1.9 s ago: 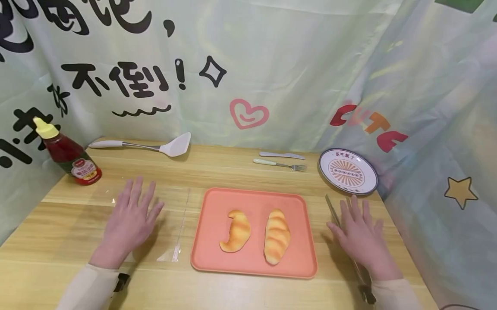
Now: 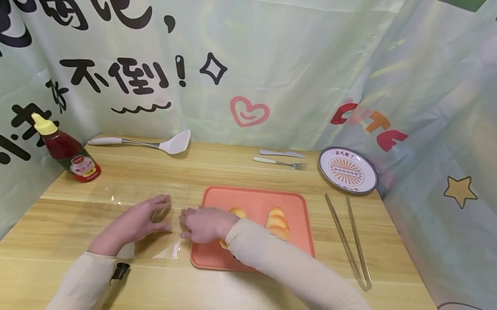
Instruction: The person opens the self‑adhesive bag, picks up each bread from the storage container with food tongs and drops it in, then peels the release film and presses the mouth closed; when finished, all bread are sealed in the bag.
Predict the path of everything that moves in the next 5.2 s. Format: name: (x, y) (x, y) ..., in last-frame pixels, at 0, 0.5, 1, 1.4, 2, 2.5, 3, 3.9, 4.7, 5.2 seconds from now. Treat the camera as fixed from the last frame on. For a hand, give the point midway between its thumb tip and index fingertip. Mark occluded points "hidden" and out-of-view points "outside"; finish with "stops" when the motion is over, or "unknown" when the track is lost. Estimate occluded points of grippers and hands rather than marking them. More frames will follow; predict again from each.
clear plastic self-adhesive bag: (130, 221) (132, 220) (134, 220) (135, 218) (136, 217) stops
left hand: (175, 216) (175, 220) (171, 215) (167, 208) (163, 201) (161, 198) stops
right hand: (182, 230) (180, 240) stops

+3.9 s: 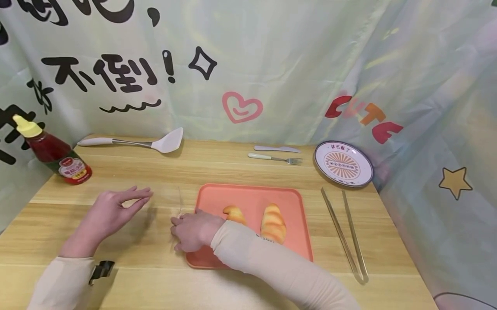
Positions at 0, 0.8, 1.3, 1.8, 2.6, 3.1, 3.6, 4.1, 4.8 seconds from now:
metal food tongs: (346, 235) (346, 235) (346, 235) (346, 235) (346, 235) (343, 234) (343, 235) (342, 231) (341, 225)
right hand: (174, 243) (192, 222) (250, 193) (293, 195) (355, 221) (357, 245) (352, 249) unknown

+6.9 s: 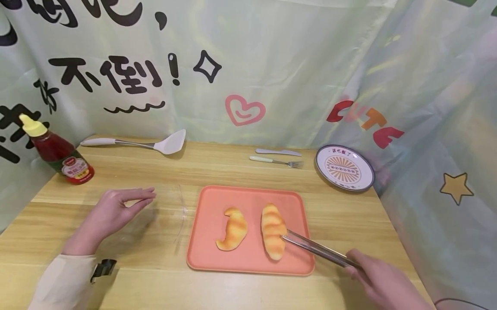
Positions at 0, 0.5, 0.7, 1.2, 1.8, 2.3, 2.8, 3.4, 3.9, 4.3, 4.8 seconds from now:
metal food tongs: (322, 251) (320, 236) (313, 229) (286, 216) (258, 209) (242, 208) (229, 207) (219, 204) (209, 204) (202, 205) (196, 205)
long striped bread roll: (273, 232) (270, 226) (264, 222) (237, 216) (210, 216) (195, 218) (182, 217) (172, 218) (165, 218) (159, 219) (154, 219)
left hand: (156, 201) (156, 200) (156, 200) (155, 200) (156, 200) (156, 200) (156, 200) (156, 200) (160, 200) (162, 200) (166, 201)
right hand: (351, 271) (348, 247) (342, 239) (313, 222) (284, 211) (268, 210) (257, 208) (247, 204) (234, 204) (226, 204) (220, 205)

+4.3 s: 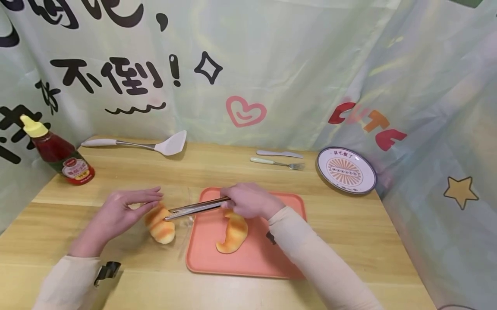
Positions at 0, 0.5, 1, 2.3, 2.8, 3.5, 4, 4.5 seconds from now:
metal food tongs: (202, 207) (196, 207) (189, 206) (182, 204) (182, 206) (204, 203) (233, 204) (253, 210)
long striped bread roll: (158, 221) (154, 221) (150, 222) (144, 220) stops
right hand: (227, 206) (221, 207) (214, 205) (205, 204) (205, 206) (229, 206) (259, 210) (281, 219)

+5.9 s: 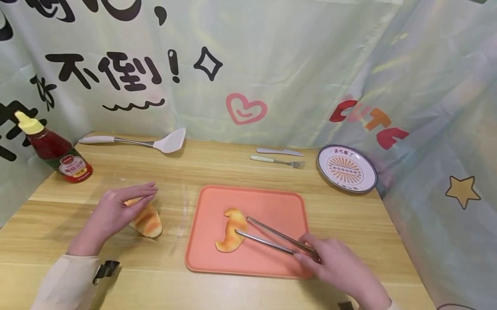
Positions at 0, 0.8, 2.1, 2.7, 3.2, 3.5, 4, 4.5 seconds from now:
metal food tongs: (280, 240) (282, 237) (245, 220) (225, 216) (219, 214) (223, 214) (226, 212) (213, 211)
small croissant: (235, 231) (237, 226) (198, 216) (179, 215) (173, 214) (178, 213) (182, 212) (168, 212)
right hand: (300, 254) (301, 250) (268, 230) (247, 225) (241, 223) (245, 222) (247, 219) (237, 219)

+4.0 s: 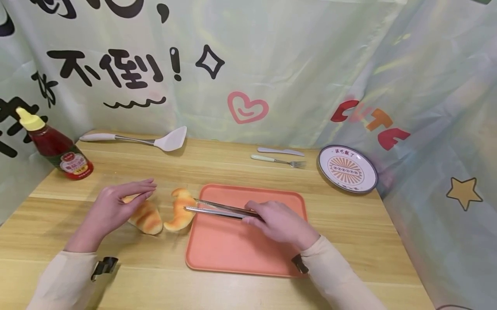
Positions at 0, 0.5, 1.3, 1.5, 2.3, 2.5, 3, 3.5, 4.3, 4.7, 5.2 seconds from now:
metal food tongs: (227, 211) (214, 210) (212, 208) (207, 206) (196, 202) (195, 202) (191, 201) (186, 201) (181, 204) (179, 206) (177, 205)
small croissant: (182, 211) (169, 211) (166, 209) (162, 208) (152, 207) (152, 207) (148, 209) (143, 211) (136, 216) (134, 217) (132, 219)
right hand: (247, 218) (238, 218) (236, 217) (231, 215) (221, 212) (219, 210) (215, 209) (209, 206) (203, 210) (201, 210) (197, 209)

